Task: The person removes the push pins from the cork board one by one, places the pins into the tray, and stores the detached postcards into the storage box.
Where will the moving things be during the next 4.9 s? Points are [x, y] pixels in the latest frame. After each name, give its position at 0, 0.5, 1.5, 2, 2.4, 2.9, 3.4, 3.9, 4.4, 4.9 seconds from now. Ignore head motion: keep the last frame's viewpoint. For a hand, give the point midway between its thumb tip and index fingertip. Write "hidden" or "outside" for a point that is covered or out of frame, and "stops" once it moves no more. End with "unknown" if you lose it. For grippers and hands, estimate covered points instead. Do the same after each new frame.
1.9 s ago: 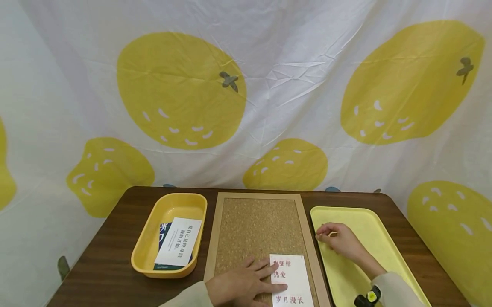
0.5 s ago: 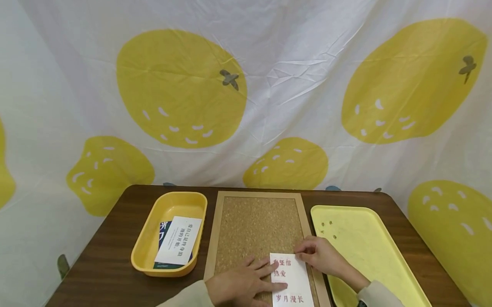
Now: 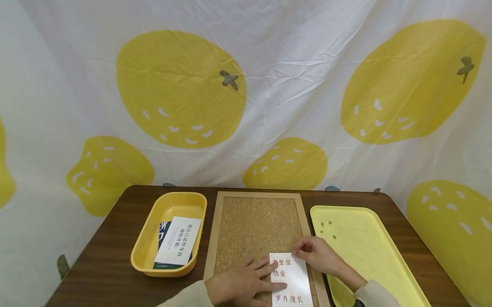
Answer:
right hand: [293, 247] [293, 250] [293, 258] stops

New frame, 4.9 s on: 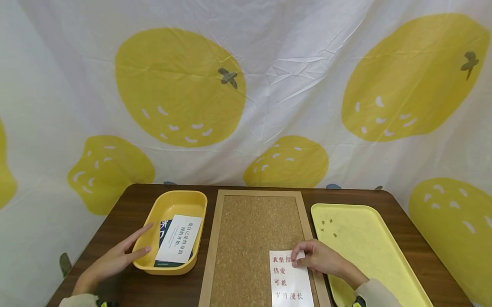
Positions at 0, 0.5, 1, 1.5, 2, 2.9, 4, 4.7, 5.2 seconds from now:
white postcard with red Chinese writing: [291, 281] [291, 280] [292, 277] [289, 271] [284, 260] [259, 239] [212, 224] [191, 228] [182, 229]
right hand: [293, 257] [293, 257] [293, 252] [290, 246] [285, 236] [264, 216] [224, 203] [205, 207] [196, 207]

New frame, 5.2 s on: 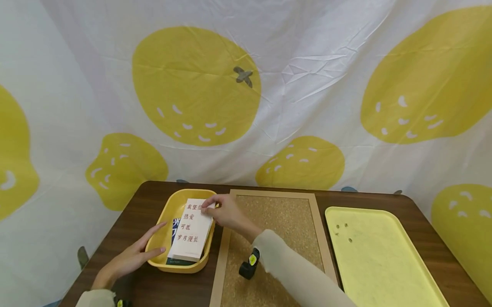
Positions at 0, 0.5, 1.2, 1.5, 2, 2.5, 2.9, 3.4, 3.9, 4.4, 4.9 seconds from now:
white postcard with red Chinese writing: [194, 228] [189, 231] [188, 234] [187, 236] [188, 234] [189, 235] [189, 234] [189, 234] [189, 239] stops
right hand: [208, 207] [204, 211] [201, 217] [200, 219] [200, 217] [203, 214] [205, 213] [206, 211] [211, 209] [225, 206] [240, 207]

